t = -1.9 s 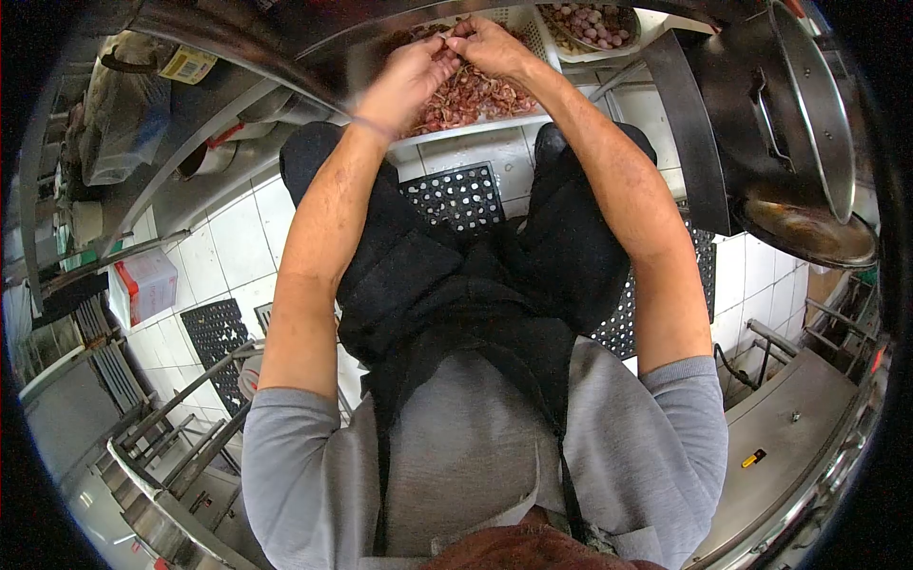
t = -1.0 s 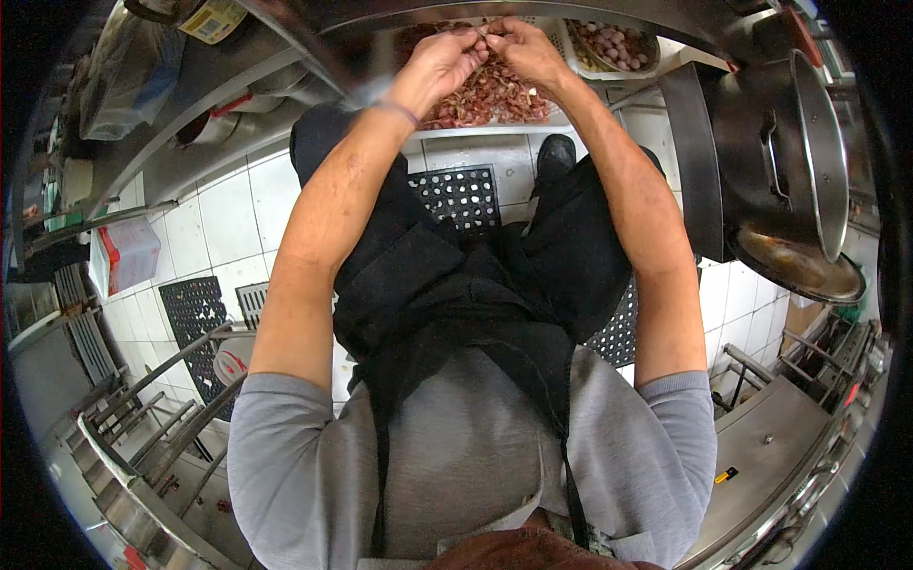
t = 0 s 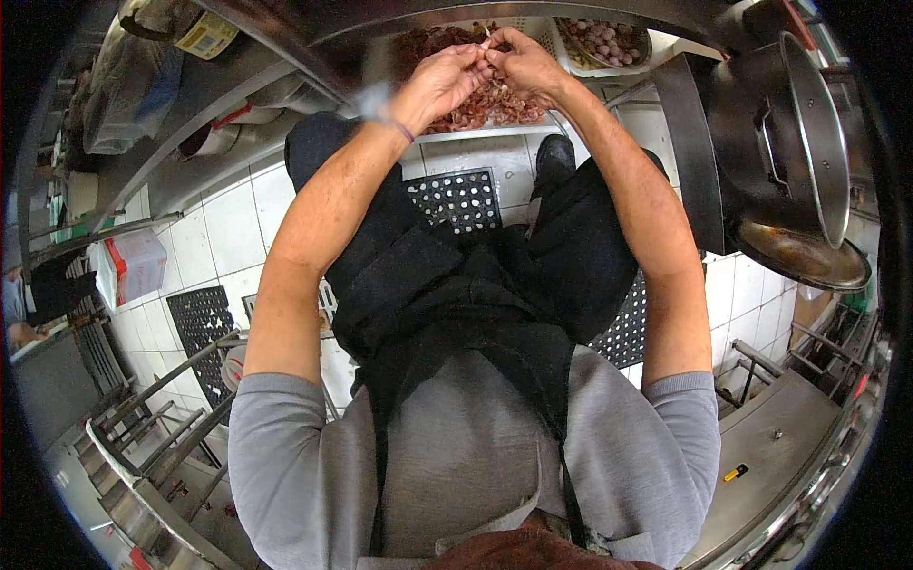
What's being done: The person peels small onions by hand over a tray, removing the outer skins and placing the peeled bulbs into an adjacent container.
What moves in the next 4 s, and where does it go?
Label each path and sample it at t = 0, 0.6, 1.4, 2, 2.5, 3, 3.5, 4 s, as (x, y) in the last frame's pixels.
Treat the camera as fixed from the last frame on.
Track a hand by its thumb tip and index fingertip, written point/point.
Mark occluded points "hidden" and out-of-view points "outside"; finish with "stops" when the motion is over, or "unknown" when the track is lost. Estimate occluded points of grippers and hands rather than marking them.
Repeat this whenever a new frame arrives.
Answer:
right hand: (485, 53)/(489, 51) (505, 42)/(500, 42) (497, 40)/(491, 44) (491, 49)/(496, 49) (485, 44)/(486, 42) (491, 46)/(488, 46) (495, 34)/(493, 43) (500, 48)/(503, 46)

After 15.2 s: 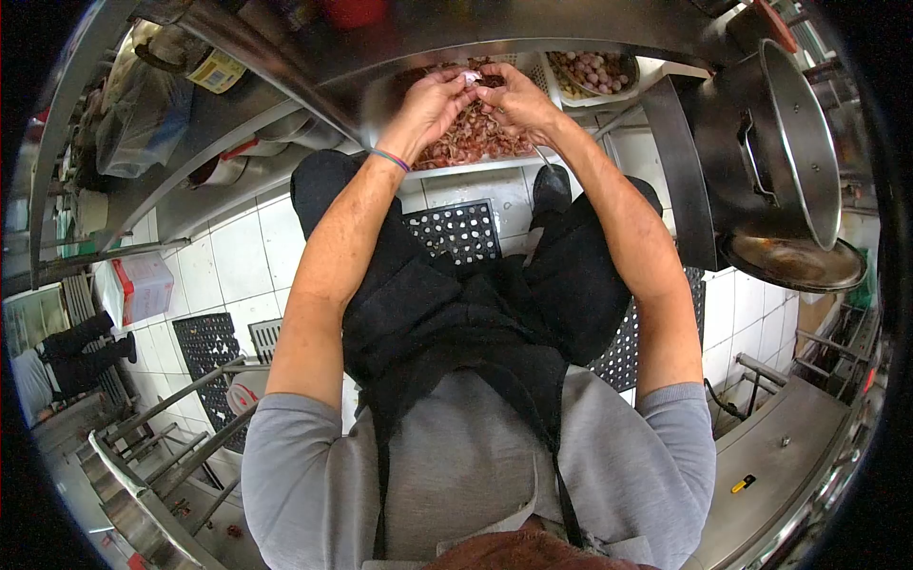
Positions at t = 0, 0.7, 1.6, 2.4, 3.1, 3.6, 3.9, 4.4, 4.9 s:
small metal paring knife: (536, 148) (543, 145) (543, 149) (548, 149) (589, 138) hidden hidden hidden hidden
left hand: (460, 75)/(468, 70) (460, 75)/(469, 73) (462, 77)/(474, 76) (463, 79)/(476, 73) (476, 94)/(477, 90) (541, 71)/(540, 68) (505, 164)/(502, 157) (496, 170)/(493, 167) (486, 158)/(482, 160)
right hand: (481, 89)/(481, 79) (492, 77)/(489, 75) (480, 93)/(480, 82) (491, 83)/(487, 81) (541, 134)/(540, 132) (566, 149)/(565, 131) (570, 105)/(566, 103) (556, 111)/(551, 100) (558, 112)/(556, 106)

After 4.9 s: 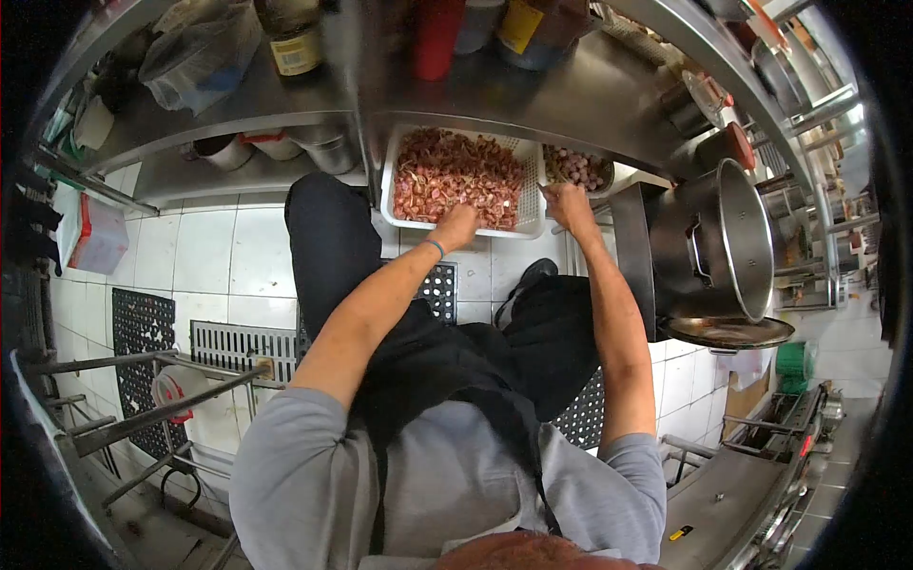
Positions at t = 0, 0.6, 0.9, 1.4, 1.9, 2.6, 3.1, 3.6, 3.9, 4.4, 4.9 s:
small purple shallot: hidden hidden hidden hidden hidden (488, 175) (494, 173) (492, 170) (494, 169) (501, 173) (511, 173)
small metal paring knife: hidden hidden (568, 220) hidden hidden (516, 171) (541, 235) hidden hidden hidden hidden
left hand: (475, 222)/(470, 223) (453, 187)/(452, 185) (459, 179)/(458, 173) (472, 182)/(465, 179) (490, 175)/(488, 171) (475, 168)/(480, 169) (480, 164)/(486, 169) (485, 162)/(495, 161) (487, 163)/(497, 163) (496, 166)/(504, 167) (505, 168)/(511, 168)
right hand: (548, 196)/(547, 191) (537, 203)/(536, 202) (534, 193)/(530, 188) (527, 187)/(524, 179) (539, 171)/(533, 175) (517, 172)/(516, 168) (510, 175)/(515, 179) (495, 177)/(498, 172) (498, 176)/(498, 172) (506, 176)/(505, 172) (520, 170)/(519, 175)

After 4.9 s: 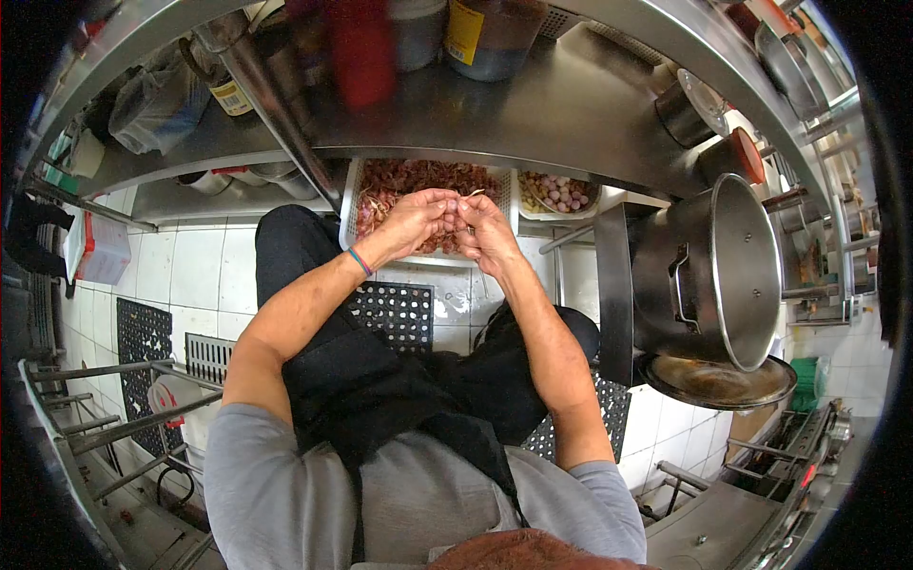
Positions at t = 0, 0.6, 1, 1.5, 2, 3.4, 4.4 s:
small purple shallot: (455, 205) (451, 208) (444, 205) (446, 203) (445, 202) (447, 202) (440, 195)
right hand: (464, 202)/(463, 207) (475, 203)/(475, 214) (470, 205)/(468, 208) (446, 215)/(450, 204) (446, 214)/(448, 204) (465, 203)/(456, 200) (456, 208)/(456, 193)

